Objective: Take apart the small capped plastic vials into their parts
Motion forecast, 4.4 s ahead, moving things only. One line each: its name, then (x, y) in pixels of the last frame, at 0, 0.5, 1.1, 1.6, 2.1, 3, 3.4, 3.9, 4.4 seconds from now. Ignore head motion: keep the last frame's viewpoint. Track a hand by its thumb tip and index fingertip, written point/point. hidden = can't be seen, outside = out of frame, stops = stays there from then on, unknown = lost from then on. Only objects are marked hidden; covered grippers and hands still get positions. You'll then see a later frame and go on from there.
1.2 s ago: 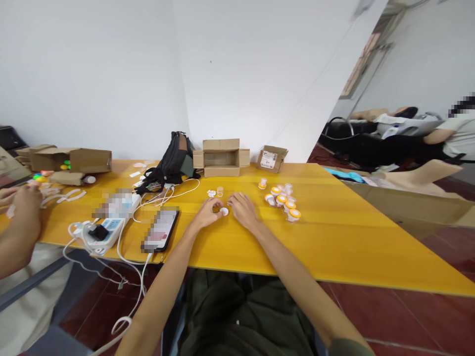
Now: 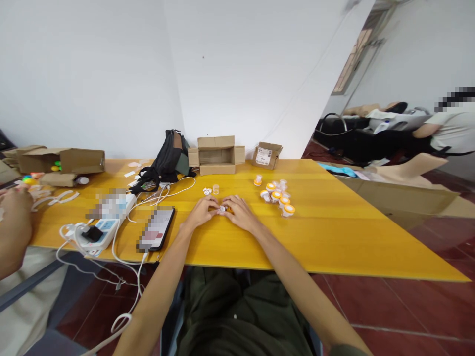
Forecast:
left hand: (219, 211)/(222, 212) (218, 206)/(217, 209) (211, 199)/(213, 201) (222, 212)/(223, 204) (223, 211)/(221, 208) (224, 212)/(221, 211) (224, 212)/(221, 211) (222, 208)/(221, 204) (215, 210)/(219, 207)
right hand: (219, 212)/(219, 210) (220, 212)/(218, 211) (218, 209)/(215, 212) (220, 203)/(219, 208) (220, 205)/(220, 210) (223, 208)/(219, 211) (223, 208)/(219, 212) (227, 202)/(223, 205) (224, 206)/(219, 209)

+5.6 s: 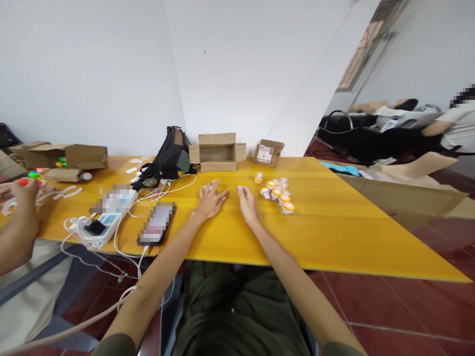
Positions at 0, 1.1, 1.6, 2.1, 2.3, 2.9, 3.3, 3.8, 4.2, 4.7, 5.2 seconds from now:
orange vial cap: (258, 178) (258, 178) (258, 178) (258, 178) (258, 178) (258, 178) (258, 178) (248, 186) (239, 193) (233, 205) (233, 206)
left hand: (224, 198)/(229, 195) (211, 192)/(207, 177) (208, 187)/(209, 177) (204, 190)/(206, 181) (203, 191)/(206, 182) (205, 191)/(213, 182) (208, 190)/(213, 187) (208, 182)/(210, 180) (223, 197)/(224, 193) (237, 210)/(232, 206) (240, 211)/(233, 204)
right hand: (238, 186)/(234, 192) (232, 188)/(229, 193) (237, 187)/(235, 189) (246, 191)/(245, 185) (246, 192)/(245, 185) (247, 192)/(246, 185) (241, 193)/(237, 188) (250, 180)/(246, 175) (239, 193)/(235, 190) (230, 205)/(233, 204) (230, 208)/(232, 205)

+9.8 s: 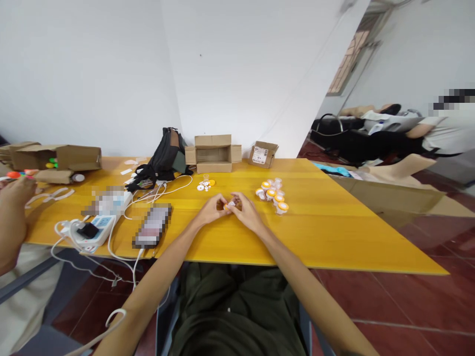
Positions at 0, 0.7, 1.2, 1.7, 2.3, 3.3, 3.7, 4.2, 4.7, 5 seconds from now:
orange vial cap: (226, 208) (227, 207) (227, 208) (226, 206) (226, 199) (232, 200) (232, 203) stops
clear plastic vial body: hidden (232, 203) (241, 197) stops
left hand: (233, 211)/(225, 207) (233, 212)/(225, 207) (229, 213)/(228, 207) (231, 212)/(228, 205) (232, 206)/(228, 197) (229, 202)/(227, 199) (230, 201)/(227, 200) (232, 202)/(229, 202) (231, 201)/(226, 204) (231, 201)/(226, 204)
right hand: (227, 206)/(227, 196) (229, 207)/(226, 196) (234, 199)/(236, 194) (235, 202)/(232, 195) (226, 202)/(225, 203) (227, 203)/(229, 199) (226, 206)/(227, 203) (224, 208)/(226, 204) (223, 210)/(223, 207) (223, 210)/(223, 209)

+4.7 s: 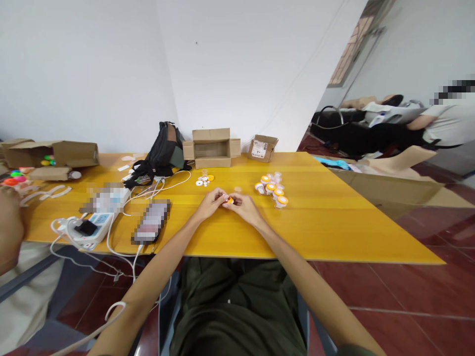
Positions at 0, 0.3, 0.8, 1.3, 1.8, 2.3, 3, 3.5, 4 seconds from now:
left hand: (230, 196)/(225, 199) (230, 196)/(224, 199) (230, 195)/(223, 199) (229, 197)/(226, 201) (231, 194)/(225, 200) (224, 188)/(218, 194) (225, 190)/(221, 192) (231, 198)/(225, 197) (231, 198)/(227, 198)

